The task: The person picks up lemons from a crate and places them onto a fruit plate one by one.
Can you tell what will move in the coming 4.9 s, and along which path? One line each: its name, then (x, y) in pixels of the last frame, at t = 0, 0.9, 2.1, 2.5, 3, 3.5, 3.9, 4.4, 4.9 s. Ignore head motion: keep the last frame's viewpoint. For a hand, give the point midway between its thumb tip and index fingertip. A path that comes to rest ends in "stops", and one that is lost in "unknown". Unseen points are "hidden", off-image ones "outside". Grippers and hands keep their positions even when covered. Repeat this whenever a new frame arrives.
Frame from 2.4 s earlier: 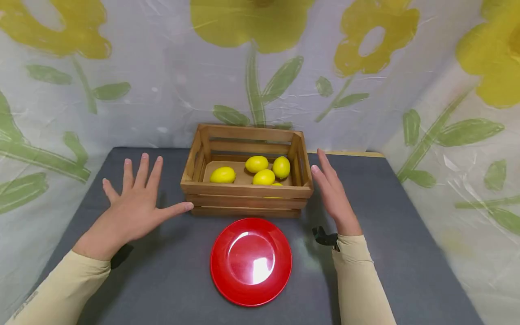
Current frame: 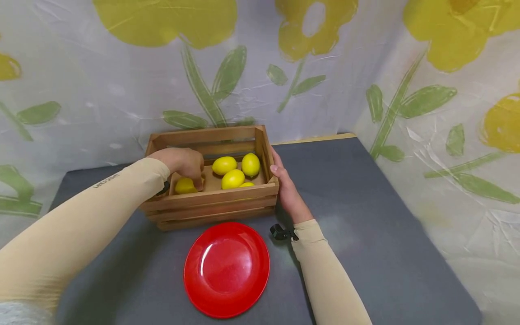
yellow lemon: (188, 186) (188, 185) (183, 170) (183, 176) (186, 194) (196, 217) (205, 235) (211, 245) (213, 248)
left hand: (198, 179) (193, 186) (187, 172) (188, 181) (193, 199) (199, 226) (206, 242) (210, 253) (211, 254)

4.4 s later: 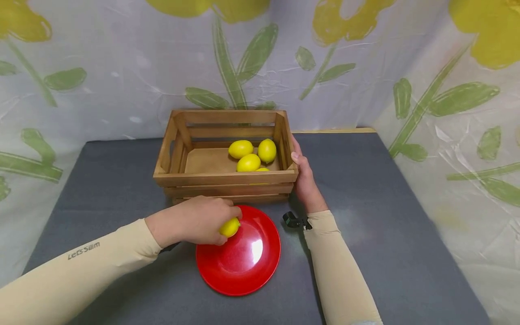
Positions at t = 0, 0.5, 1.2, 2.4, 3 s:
left hand: (225, 234) (225, 236) (227, 237) (239, 218) (254, 155)

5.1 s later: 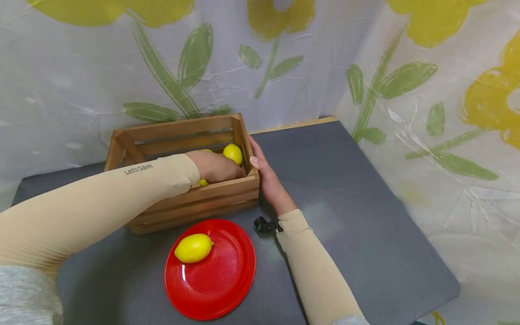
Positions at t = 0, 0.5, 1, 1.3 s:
yellow lemon: hidden hidden (228, 170) (217, 162)

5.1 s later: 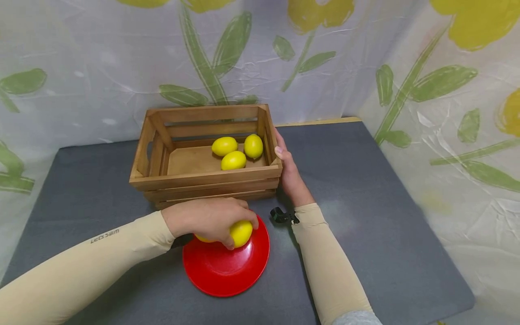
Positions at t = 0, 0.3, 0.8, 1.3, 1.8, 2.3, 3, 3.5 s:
left hand: (239, 239) (241, 237) (242, 236) (242, 233) (240, 231) (238, 227) (241, 177) (245, 152)

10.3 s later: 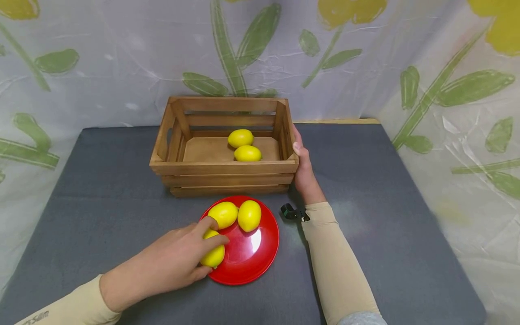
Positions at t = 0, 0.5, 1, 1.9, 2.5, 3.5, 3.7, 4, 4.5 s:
left hand: (216, 259) (217, 262) (218, 260) (220, 225) (237, 159) (251, 155) (252, 157) stops

